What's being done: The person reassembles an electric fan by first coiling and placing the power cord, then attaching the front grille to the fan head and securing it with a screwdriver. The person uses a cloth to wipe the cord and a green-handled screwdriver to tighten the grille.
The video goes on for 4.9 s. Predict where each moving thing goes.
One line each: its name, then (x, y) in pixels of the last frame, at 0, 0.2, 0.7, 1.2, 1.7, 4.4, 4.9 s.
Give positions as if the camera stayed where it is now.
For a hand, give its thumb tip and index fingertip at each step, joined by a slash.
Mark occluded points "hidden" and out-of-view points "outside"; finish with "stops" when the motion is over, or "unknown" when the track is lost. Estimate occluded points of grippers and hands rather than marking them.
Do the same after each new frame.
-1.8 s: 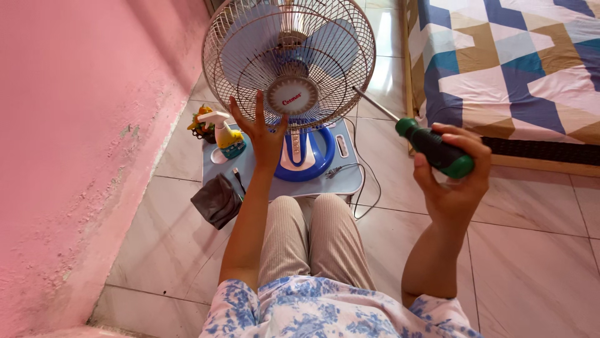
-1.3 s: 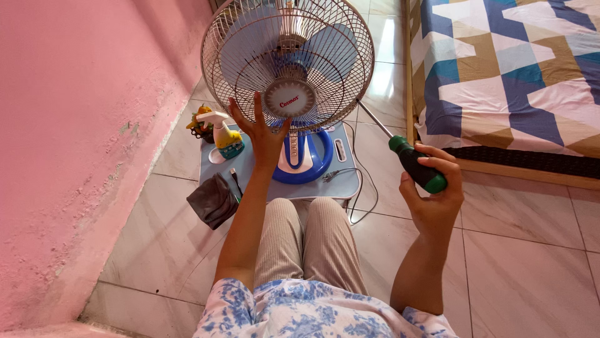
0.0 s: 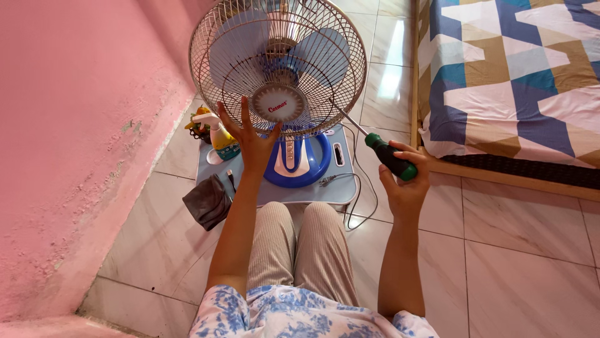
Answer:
green-handled screwdriver: (379, 146) (372, 140) (351, 128) (341, 120) stops
right hand: (379, 167)/(398, 155) (372, 162)/(389, 149) (354, 149)/(369, 140) (346, 138)/(362, 132) (347, 139)/(364, 128) (353, 140)/(370, 127) (351, 142)/(370, 125)

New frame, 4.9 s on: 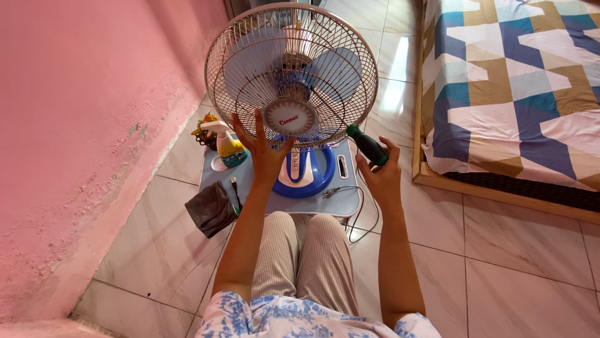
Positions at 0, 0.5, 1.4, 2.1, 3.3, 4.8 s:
green-handled screwdriver: (355, 133) (355, 134) (353, 134) (353, 134) (401, 191) (262, 192)
blue electric fan with wire grille: hidden (292, 100) hidden hidden (288, 99) (270, 107)
right hand: (360, 156)/(379, 140) (361, 156)/(376, 142) (359, 156)/(374, 141) (358, 157)/(372, 141) (408, 210)/(432, 203) (260, 220)/(265, 213)

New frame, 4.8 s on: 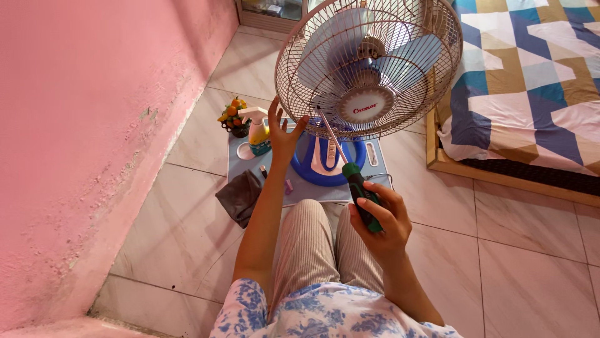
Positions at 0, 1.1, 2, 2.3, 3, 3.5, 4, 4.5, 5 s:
green-handled screwdriver: (353, 177) (329, 176) (302, 154) (292, 146) (262, 135) (270, 120) (274, 118) stops
left hand: (308, 119)/(276, 98) (310, 121)/(277, 95) (290, 131)/(275, 108) (273, 188)/(274, 159) (240, 158)/(232, 142) (251, 146)/(241, 129) (256, 142)/(245, 126) (262, 144)/(250, 126) (261, 141)/(252, 123)
right hand: (348, 206)/(362, 198) (321, 206)/(333, 197) (293, 200)/(291, 173) (284, 187)/(284, 156) (303, 175)/(302, 154) (334, 166)/(337, 149) (340, 167)/(344, 150) (344, 161)/(351, 137) (345, 144)/(361, 115)

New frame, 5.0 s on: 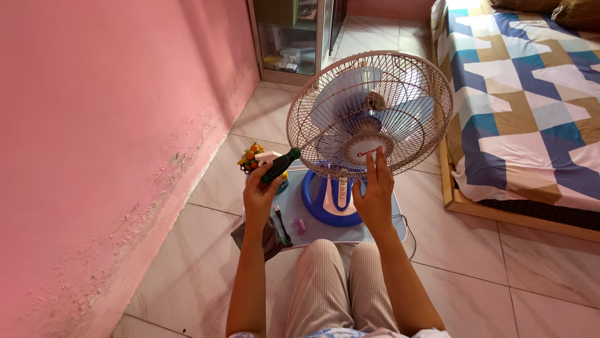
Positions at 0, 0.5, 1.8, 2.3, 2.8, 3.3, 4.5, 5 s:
green-handled screwdriver: (292, 156) (293, 154) (295, 156) (296, 156) (298, 157) (297, 155) (263, 207) (322, 218)
left hand: (278, 179)/(270, 162) (278, 178)/(271, 162) (282, 179)/(277, 163) (284, 177)/(277, 162) (287, 180)/(279, 161) (287, 179)/(280, 162) (251, 236)/(236, 219) (325, 231)/(316, 206)
right hand: (356, 180)/(370, 153) (356, 179)/(369, 151) (355, 178)/(366, 152) (354, 178)/(366, 153) (355, 178)/(365, 153) (355, 178)/(365, 152) (360, 185)/(367, 164) (324, 231)/(326, 206)

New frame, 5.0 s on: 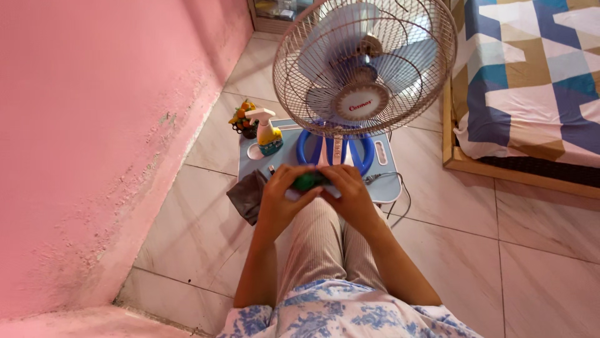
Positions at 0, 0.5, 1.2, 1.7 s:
green-handled screwdriver: (316, 178) (373, 165) (354, 171) (355, 167)
left hand: (319, 192)/(309, 166) (318, 146)/(319, 141) (324, 130)/(323, 126) (324, 130)/(323, 129)
right hand: (319, 191)/(321, 166) (366, 172)/(390, 160) (350, 188)/(363, 176) (350, 183)/(368, 173)

